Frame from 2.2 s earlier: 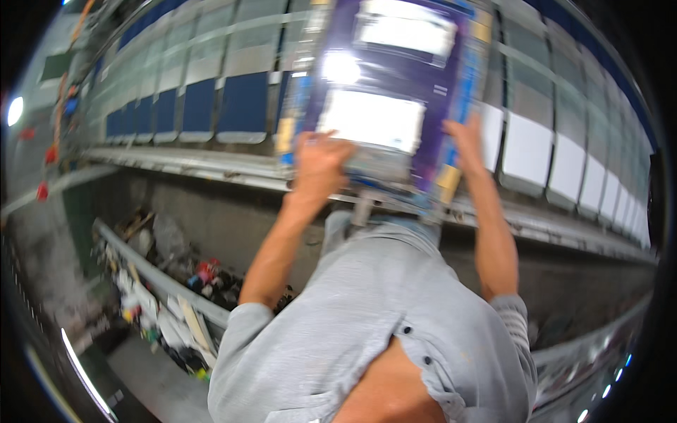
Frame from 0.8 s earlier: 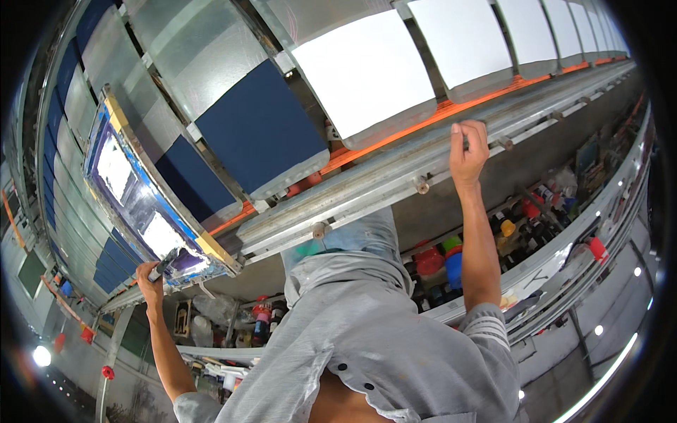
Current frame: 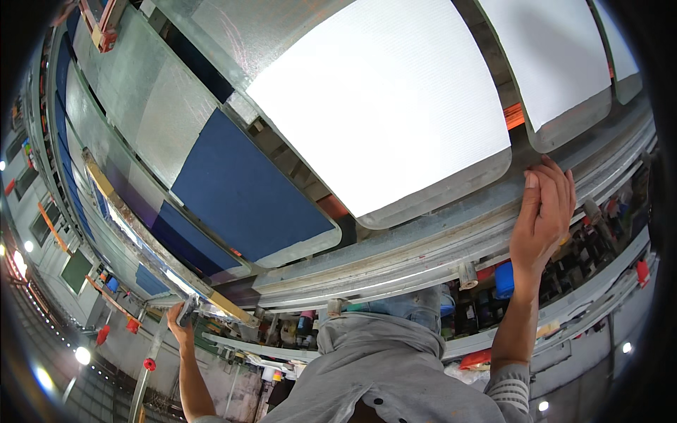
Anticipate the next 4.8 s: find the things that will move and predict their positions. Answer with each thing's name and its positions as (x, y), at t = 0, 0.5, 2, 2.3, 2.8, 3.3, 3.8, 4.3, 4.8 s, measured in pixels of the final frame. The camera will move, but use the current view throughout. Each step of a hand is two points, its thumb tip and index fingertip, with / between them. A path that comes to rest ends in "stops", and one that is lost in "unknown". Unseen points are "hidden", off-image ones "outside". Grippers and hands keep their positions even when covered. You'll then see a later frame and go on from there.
purple screen printing frame: (146, 243) (146, 243) (146, 243) (157, 238) (135, 283) (202, 333) (194, 330) (179, 321) (178, 320)
metal ink scraper: (187, 310) (187, 311) (209, 271) (174, 331) (176, 344) (232, 354) (214, 355) (189, 346) (190, 339)
left hand: (188, 313)/(183, 304) (189, 313)/(182, 303) (209, 284)/(199, 277) (184, 346)/(192, 323) (184, 348)/(176, 340) (236, 359)/(233, 352) (216, 359)/(217, 354) (190, 347)/(191, 343) (190, 340)/(190, 336)
right hand: (533, 175)/(530, 172) (533, 176)/(530, 174) (243, 243)/(253, 229) (190, 206)/(214, 185) (139, 281)/(148, 266) (177, 320)/(180, 318) (175, 318)/(180, 315) (165, 315)/(168, 311) (165, 320)/(165, 316)

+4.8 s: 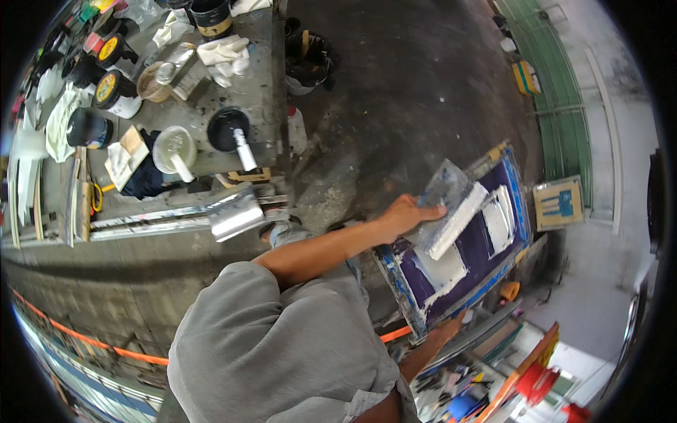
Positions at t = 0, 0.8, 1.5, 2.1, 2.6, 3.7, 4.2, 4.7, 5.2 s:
purple screen printing frame: (465, 245) (375, 95) (349, 99) (377, 93) stops
metal ink scraper: (449, 208) (359, 144) (424, 159) (446, 134) (357, 61) (406, 142) (347, 62) (388, 99) (420, 130)
left hand: (445, 211)/(433, 216) (361, 146)/(361, 146) (440, 155)/(430, 162) (446, 144)/(440, 138) (439, 247)/(429, 256) (460, 236)/(453, 239) (460, 250)/(455, 253) (455, 241)/(447, 244) (460, 237)/(453, 238)
right hand: (467, 309)/(461, 302) (429, 85)/(431, 101) (402, 86)/(400, 100) (454, 134)/(447, 130) (371, 58)/(363, 50) (414, 133)/(407, 133) (362, 52)/(352, 48) (401, 91)/(398, 89) (431, 127)/(423, 124)

